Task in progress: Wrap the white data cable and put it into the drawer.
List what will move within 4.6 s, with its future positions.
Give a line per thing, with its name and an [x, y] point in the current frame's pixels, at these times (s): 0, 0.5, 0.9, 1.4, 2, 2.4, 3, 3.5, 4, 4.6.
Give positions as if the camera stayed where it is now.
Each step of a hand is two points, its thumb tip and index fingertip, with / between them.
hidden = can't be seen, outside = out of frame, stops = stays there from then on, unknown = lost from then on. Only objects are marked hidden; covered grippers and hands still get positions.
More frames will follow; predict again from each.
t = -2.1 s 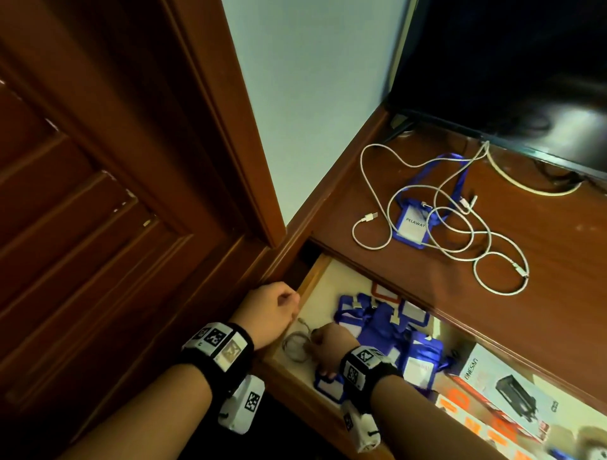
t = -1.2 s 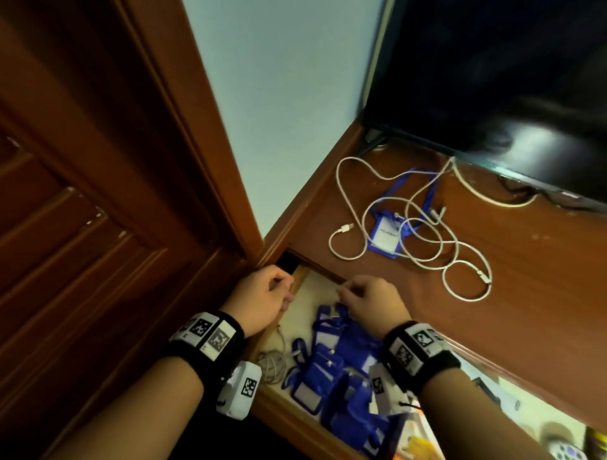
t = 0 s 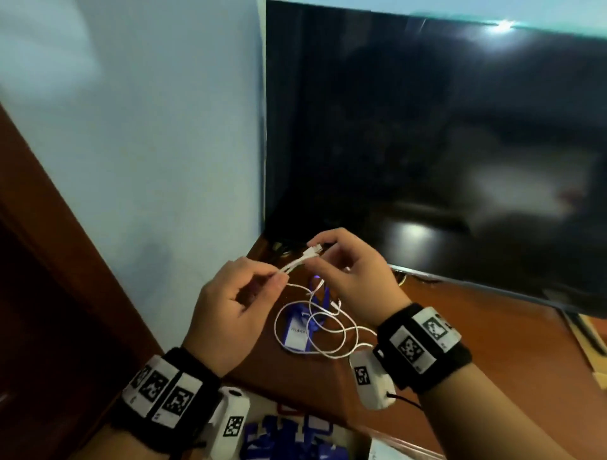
white USB data cable: [299, 266] [404, 191] [415, 133] [453, 191] [436, 230] [388, 234] [390, 280] [409, 331] [393, 397] [380, 362]
left hand: [280, 277]/[280, 276] [348, 159]/[352, 176] [290, 44]/[285, 71] [448, 157]/[397, 200] [427, 229]/[424, 224] [307, 174]/[298, 211] [350, 250]/[328, 272] [408, 332]/[393, 346] [383, 303]/[390, 302] [375, 255]/[363, 289]
right hand: [308, 261]/[307, 246] [432, 176]/[419, 200] [565, 197]/[559, 229] [554, 213]/[566, 229] [481, 241]/[480, 268] [536, 322]/[540, 352] [492, 368]/[496, 391] [441, 353]/[444, 376] [428, 356]/[419, 382] [431, 362]/[418, 418]

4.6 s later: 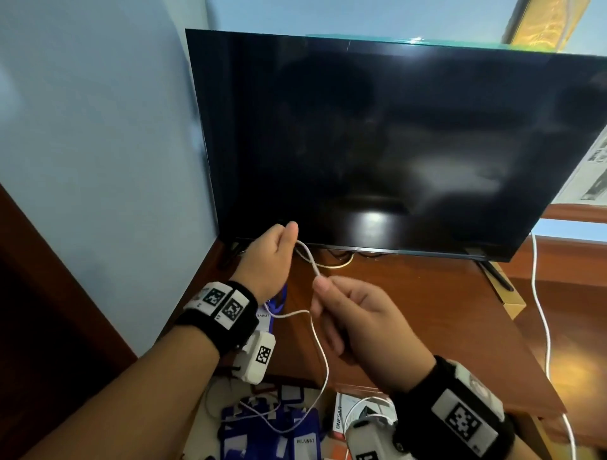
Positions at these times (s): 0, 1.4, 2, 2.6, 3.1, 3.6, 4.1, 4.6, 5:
white USB data cable: [308, 304] [389, 292] [348, 239] [389, 243] [369, 216] [377, 250] [388, 200] [373, 288] [348, 283]
left hand: [294, 223]/[290, 251] [356, 307]/[327, 345] [335, 225]/[307, 266] [367, 251]/[332, 293] [326, 185]/[303, 233] [358, 235]/[324, 274] [334, 210]/[310, 261] [349, 244]/[310, 285] [316, 223]/[292, 262]
right hand: [318, 275]/[314, 314] [415, 195]/[398, 211] [369, 215]/[348, 258] [410, 183]/[412, 197] [407, 184]/[392, 248] [383, 221]/[393, 235] [426, 171]/[419, 212] [378, 250]/[389, 264] [357, 249]/[344, 280]

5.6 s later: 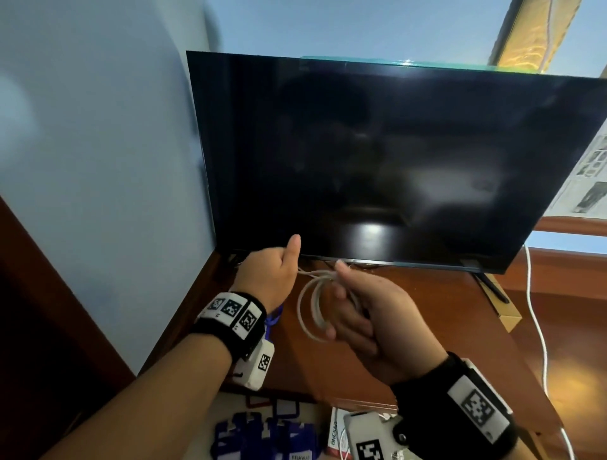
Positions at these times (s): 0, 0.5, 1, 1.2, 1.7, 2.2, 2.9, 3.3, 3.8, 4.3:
white USB data cable: [322, 302] [402, 260] [341, 324] [344, 295] [326, 282] [316, 306] [320, 317] [321, 314] [320, 320] [317, 316]
left hand: [298, 236]/[286, 277] [364, 341]/[340, 366] [332, 300]/[315, 307] [339, 297]/[340, 319] [291, 264]/[340, 293] [315, 283]/[310, 257] [298, 294]/[301, 296] [306, 297]/[303, 291] [301, 298]/[305, 298] [305, 291]/[309, 320]
right hand: [341, 259]/[335, 299] [388, 253]/[393, 267] [355, 294]/[364, 330] [370, 258]/[372, 291] [364, 261]/[348, 283] [350, 279]/[338, 305] [348, 284]/[341, 314] [349, 283]/[344, 309] [343, 281]/[339, 308] [338, 289]/[325, 321]

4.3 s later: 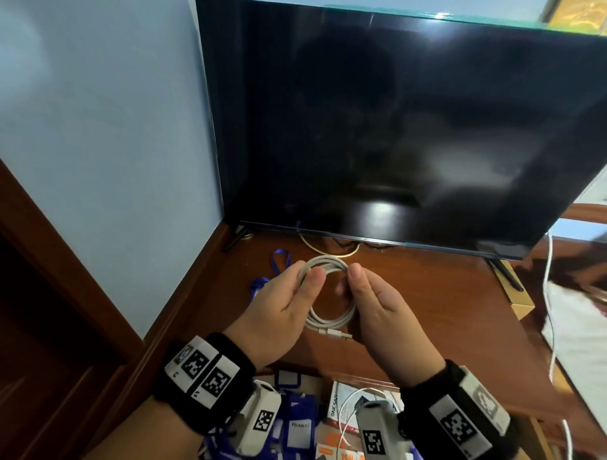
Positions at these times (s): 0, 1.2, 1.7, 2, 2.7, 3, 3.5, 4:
white USB data cable: [328, 293] [332, 284] [330, 279] [331, 277] [328, 279] [326, 281] [336, 286] [341, 283]
left hand: [318, 265]/[320, 296] [297, 274]/[308, 270] [308, 271]/[317, 267] [304, 271]/[321, 267] [314, 285]/[325, 260] [320, 299]/[312, 247] [323, 289]/[324, 280] [322, 321]/[329, 306]
right hand: [353, 265]/[337, 299] [360, 270]/[344, 280] [353, 271]/[340, 272] [355, 272]/[345, 270] [356, 272]/[344, 284] [351, 276]/[340, 286] [360, 278]/[348, 287] [369, 273]/[355, 287]

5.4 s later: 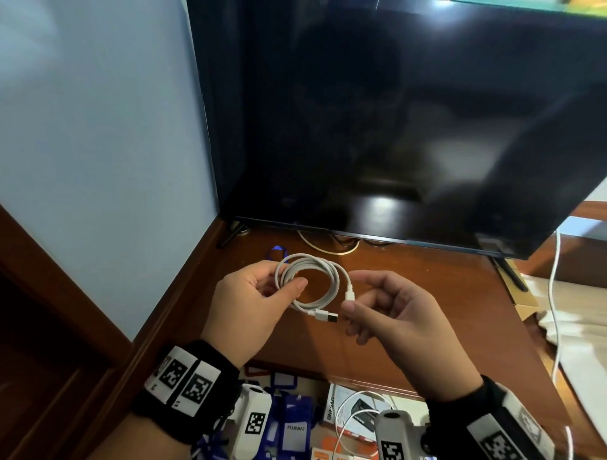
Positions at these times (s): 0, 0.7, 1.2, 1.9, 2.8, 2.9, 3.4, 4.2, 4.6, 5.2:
white USB data cable: [312, 284] [310, 303] [300, 308] [157, 338] outside hidden outside [40, 436] [69, 424] [145, 413]
left hand: [302, 283]/[300, 272] [313, 301]/[315, 283] [300, 301]/[305, 288] [239, 303]/[255, 296] [210, 350]/[223, 341] [218, 359]/[221, 346] [204, 342]/[206, 348] [184, 356]/[180, 352] [178, 373]/[180, 369] [135, 430]/[147, 417]
right hand: [347, 306]/[349, 281] [331, 296]/[353, 289] [327, 303]/[322, 302] [285, 324]/[268, 311] [241, 348]/[224, 343] [243, 348]/[227, 342] [236, 363]/[221, 364] [213, 379]/[204, 372] [214, 372]/[219, 359] [202, 402]/[199, 406]

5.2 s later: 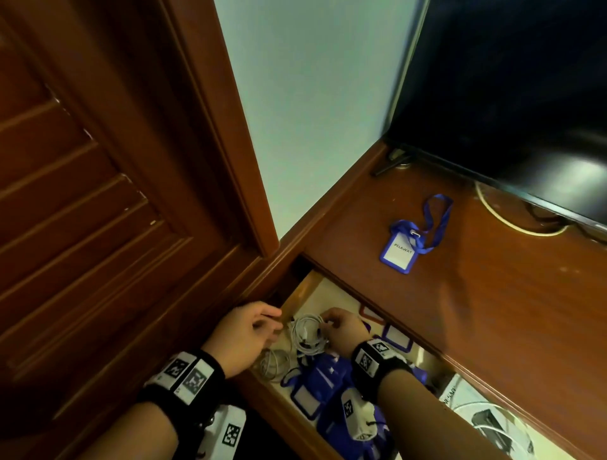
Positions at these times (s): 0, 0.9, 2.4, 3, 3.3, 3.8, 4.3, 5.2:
white USB data cable: [308, 335] [308, 323] [349, 385] stops
blue badge holder with lanyard: [400, 251] [400, 251] [408, 267] [518, 371] [588, 336] [526, 304] outside outside
left hand: [271, 321]/[281, 315] [310, 363]/[317, 331] [409, 283]/[402, 283] [581, 185]/[586, 196] outside outside outside outside
right hand: [322, 322]/[319, 324] [342, 321]/[334, 314] [453, 337]/[455, 338] [482, 336]/[487, 352] [530, 370]/[542, 384] outside outside outside

